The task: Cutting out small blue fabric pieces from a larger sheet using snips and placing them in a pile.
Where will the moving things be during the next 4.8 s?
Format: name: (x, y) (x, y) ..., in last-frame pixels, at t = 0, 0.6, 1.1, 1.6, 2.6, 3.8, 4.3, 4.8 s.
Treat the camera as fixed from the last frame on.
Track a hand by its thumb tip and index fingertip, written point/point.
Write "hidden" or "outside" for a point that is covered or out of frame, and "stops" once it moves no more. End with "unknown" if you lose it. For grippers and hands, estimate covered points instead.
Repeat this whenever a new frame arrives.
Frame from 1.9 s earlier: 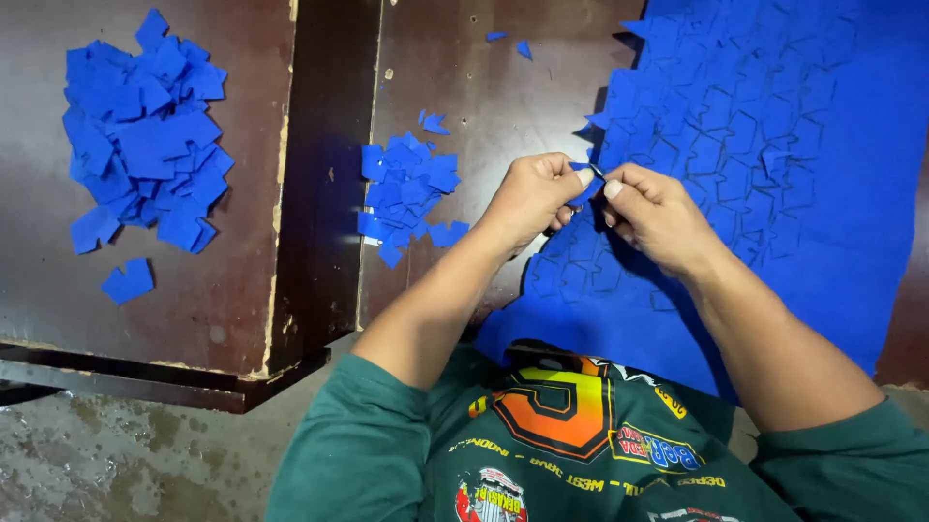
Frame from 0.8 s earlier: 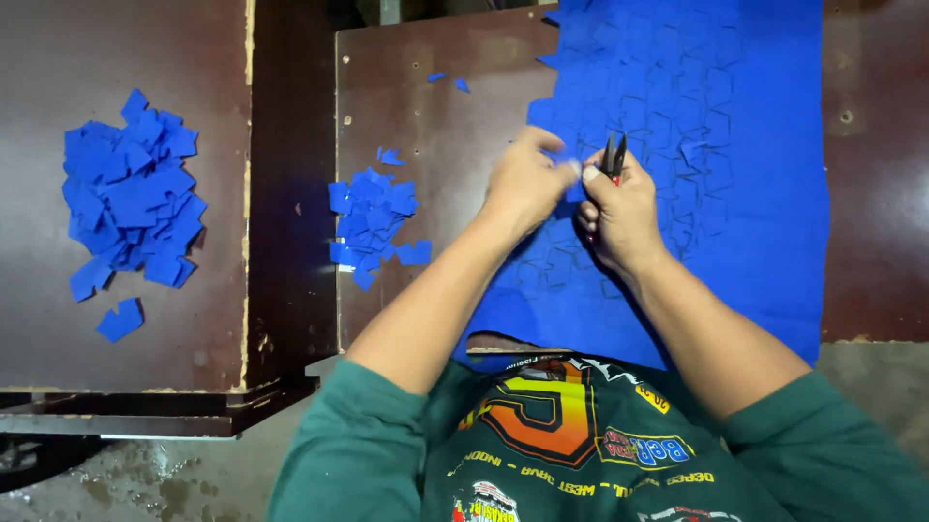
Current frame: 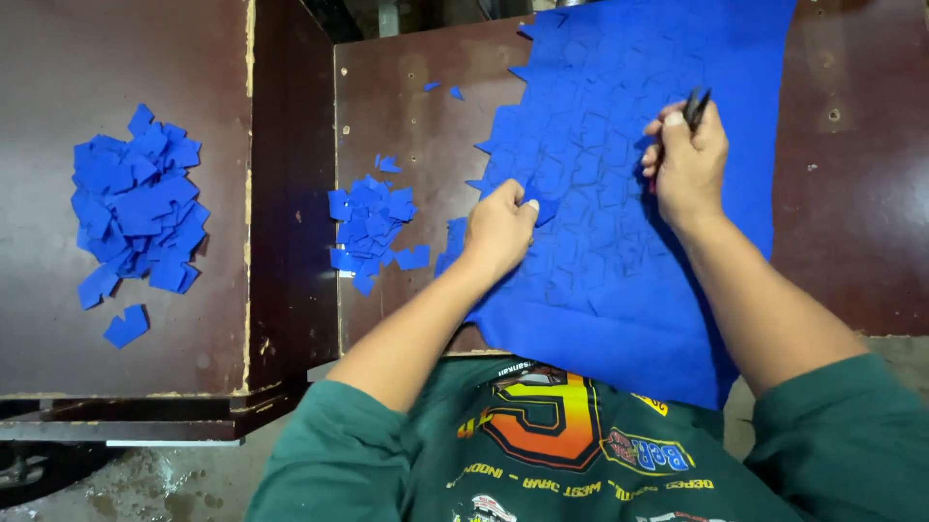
thread snips with red handle: (691, 116) (679, 141) (615, 179) (614, 195) (609, 180) (611, 172) stops
small blue fabric piece: (541, 207) (580, 139) (585, 128) (582, 130) (585, 135) (591, 140) stops
left hand: (533, 207)/(530, 211) (583, 148)/(586, 139) (589, 141)/(589, 139) (591, 150)/(591, 159) (593, 154)/(593, 165) (591, 161)/(597, 168) stops
right hand: (673, 114)/(667, 116) (689, 135)/(660, 123) (614, 180)/(602, 165) (621, 174)/(598, 180) (616, 171)/(599, 182) (619, 171)/(599, 182) (618, 172)/(603, 188) (618, 170)/(606, 190)

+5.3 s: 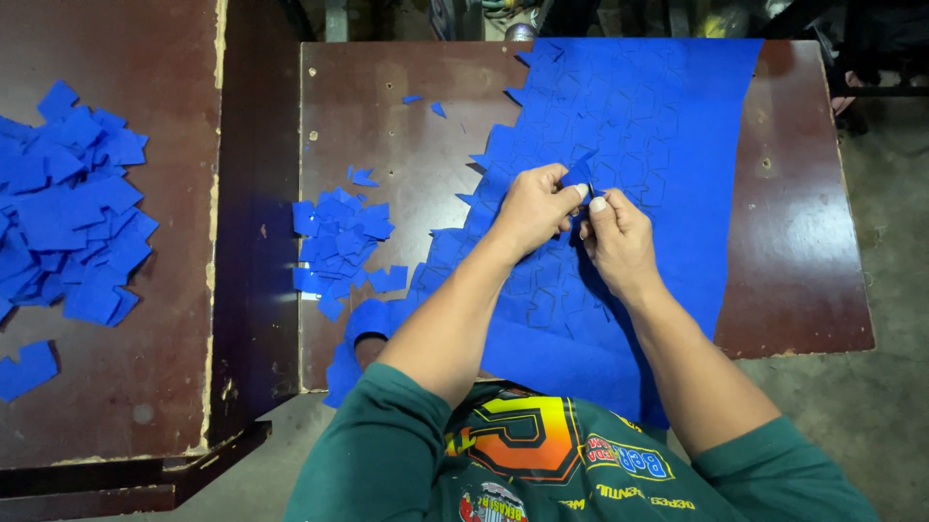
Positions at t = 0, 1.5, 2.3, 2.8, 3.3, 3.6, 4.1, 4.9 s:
thread snips with red handle: (591, 199) (621, 226) (586, 209) (585, 201) (586, 200) (586, 200) (585, 200) (590, 206)
left hand: (578, 195)/(579, 203) (559, 166)/(561, 165) (568, 168)/(568, 174) (575, 173)/(575, 181) (574, 174)/(576, 180) (574, 175)/(576, 182) (575, 176)/(577, 182) (575, 184)/(582, 171)
right hand: (600, 199)/(585, 213) (641, 199)/(623, 190) (594, 206)/(572, 209) (594, 202)/(573, 208) stops

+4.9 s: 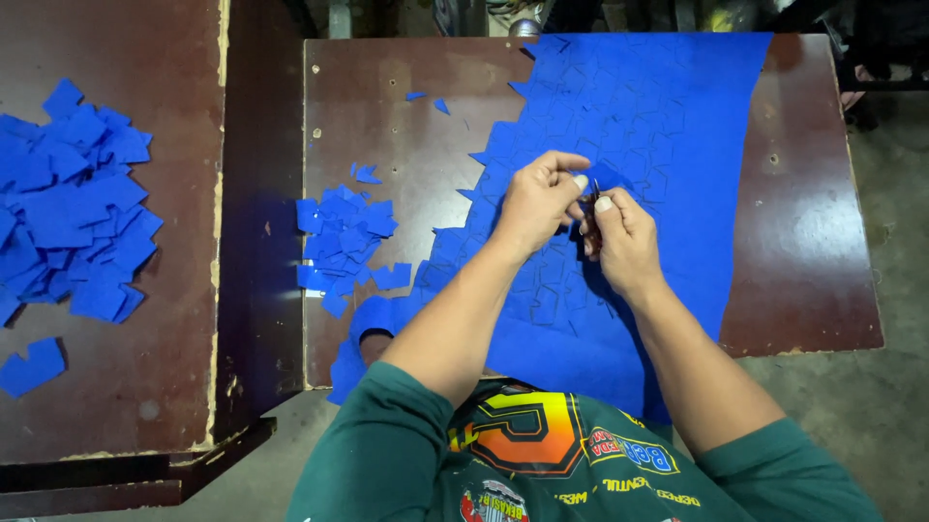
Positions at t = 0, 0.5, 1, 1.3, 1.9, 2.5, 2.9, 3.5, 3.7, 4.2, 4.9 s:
thread snips with red handle: (595, 203) (597, 204) (597, 211) (598, 211) (599, 200) (602, 197) (605, 197) (603, 197) (604, 197) (621, 204) (595, 204)
left hand: (580, 180)/(587, 168) (579, 186)/(580, 174) (578, 173)/(579, 174) (585, 173)/(583, 177) (583, 174)/(581, 182) (588, 178)/(586, 185) (586, 179)/(585, 187) (587, 179)/(586, 186) (587, 180)/(586, 185) (596, 188)/(596, 178) (571, 174)/(572, 170)
right hand: (603, 201)/(583, 210) (607, 199)/(586, 202) (605, 199)/(584, 203) (607, 200)/(588, 214) (605, 198)/(589, 216) (605, 201)/(590, 213) (608, 200)/(591, 208) (606, 200)/(591, 212) (605, 199)/(591, 211) (599, 206)/(609, 190) (594, 214)/(582, 199)

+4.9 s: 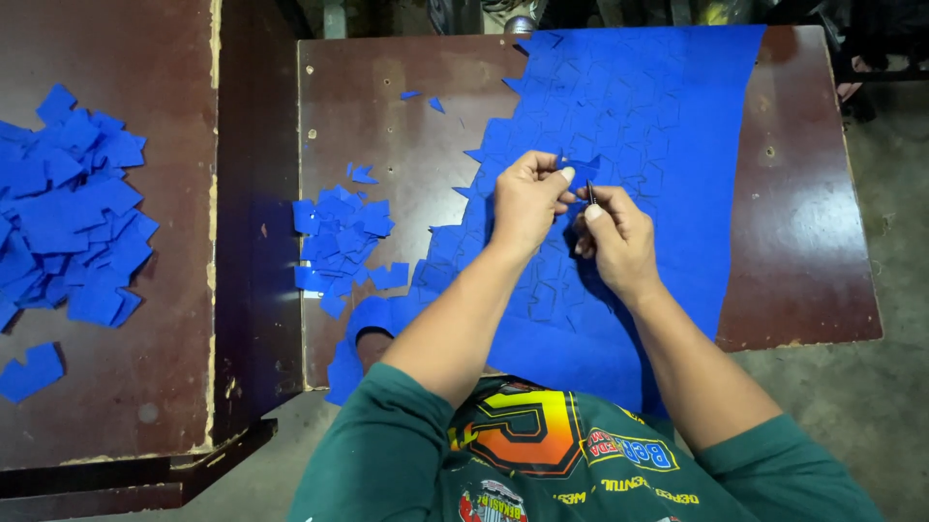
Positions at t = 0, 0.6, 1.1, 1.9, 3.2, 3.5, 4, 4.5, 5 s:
thread snips with red handle: (591, 200) (591, 198) (590, 193) (589, 192) (591, 190) (596, 188) (625, 193) (620, 213) (603, 202)
small blue fabric piece: (581, 171) (584, 170) (583, 171) (584, 174) (584, 176) (584, 179) (592, 194) (594, 180) (586, 169)
left hand: (567, 171)/(568, 166) (572, 174)/(572, 169) (574, 174)/(574, 170) (579, 178)/(578, 175) (581, 181)/(582, 177) (585, 188)/(586, 182) (578, 192)/(595, 176) (580, 182)/(583, 179) (571, 170)/(573, 168)
right hand: (590, 210)/(578, 196) (599, 201)/(577, 197) (598, 201)/(579, 198) (594, 200)/(578, 201) (598, 197)/(581, 197) (601, 196)/(585, 197) (602, 198)/(609, 177) (624, 189)/(610, 173) (608, 197)/(590, 188)

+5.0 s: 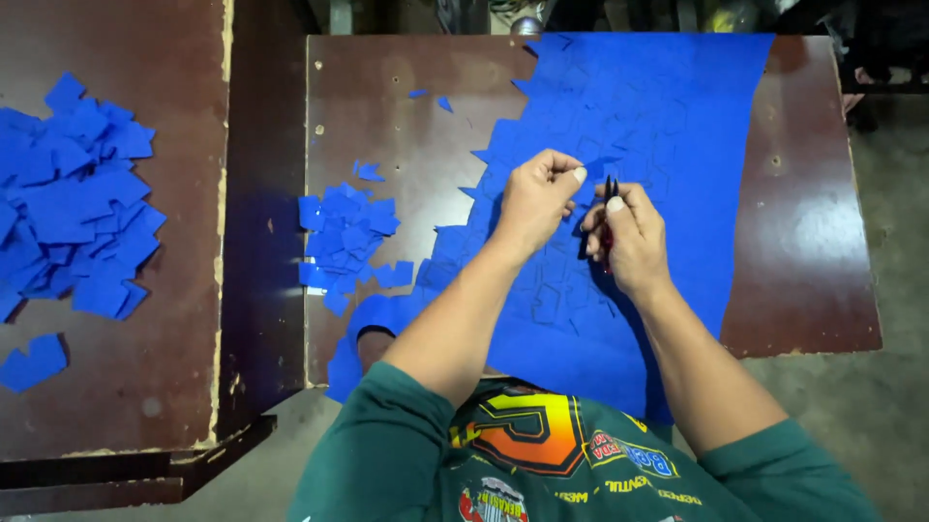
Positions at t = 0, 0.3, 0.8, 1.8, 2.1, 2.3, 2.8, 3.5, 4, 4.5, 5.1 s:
small blue fabric piece: (594, 173) (596, 175) (601, 178) (602, 177) (602, 178) (602, 178) (602, 179) (601, 176) (605, 179) (606, 182) (599, 192)
left hand: (578, 173)/(580, 171) (579, 176)/(580, 174) (582, 181)/(583, 179) (583, 183)/(584, 182) (585, 184)/(585, 184) (586, 186)/(586, 186) (585, 187)/(586, 186) (582, 182)/(583, 182) (587, 188)/(588, 186) (587, 189)/(590, 188) (590, 194)/(592, 193)
right hand: (614, 201)/(597, 191) (607, 205)/(586, 203) (607, 205)/(586, 206) (606, 205)/(585, 206) (607, 207)/(585, 206) (606, 205)/(586, 207) (606, 204)/(586, 210) (604, 203)/(584, 210) (606, 204)/(587, 209) stops

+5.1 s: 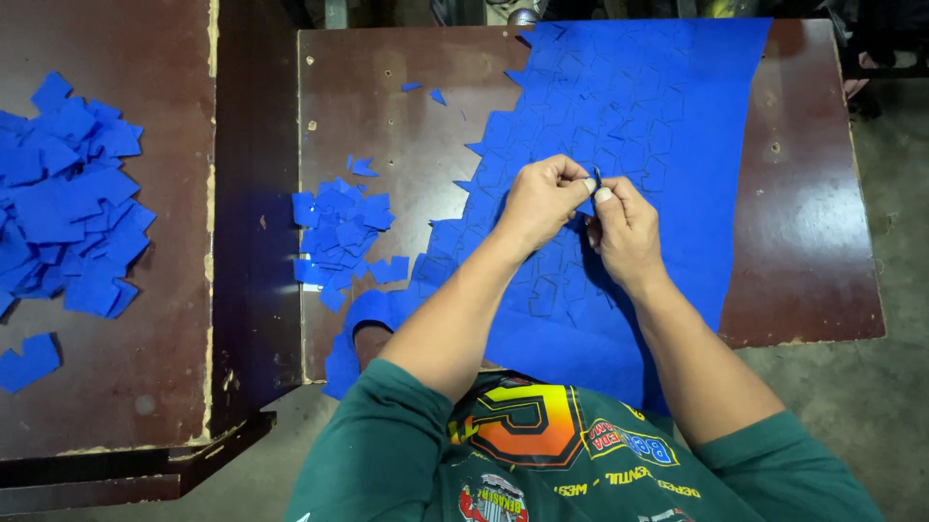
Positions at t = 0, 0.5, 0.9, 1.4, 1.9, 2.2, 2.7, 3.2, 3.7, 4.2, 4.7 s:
thread snips with red handle: (598, 183) (621, 209) (608, 202) (635, 155) (608, 163) (607, 184) (622, 158) (641, 162) (620, 157) (667, 132) hidden
large blue fabric sheet: (613, 199) (613, 199) (613, 199) (639, 192) (648, 180) (647, 173) (657, 154) (652, 157) (633, 135) (627, 141) (587, 142)
small blue fabric piece: (595, 183) (571, 168) (499, 182) (407, 200) stops
left hand: (586, 184)/(588, 183) (561, 163)/(563, 153) (404, 164)/(399, 160) (519, 230)/(498, 212) (523, 207)/(518, 211) (525, 213)/(523, 211) (553, 266)/(548, 246) (558, 209)/(549, 199) (594, 239)/(584, 236) (601, 267)/(587, 251) (645, 266)/(641, 278)
right hand: (605, 191)/(588, 198) (634, 180)/(610, 177) (617, 183)/(597, 180) (642, 159)/(625, 156) (610, 174)/(620, 155) (610, 197)/(620, 186) (625, 174)/(639, 157) (636, 174)/(650, 161) (623, 169)/(632, 147) (661, 149)/(680, 145) (620, 141)/(631, 134)

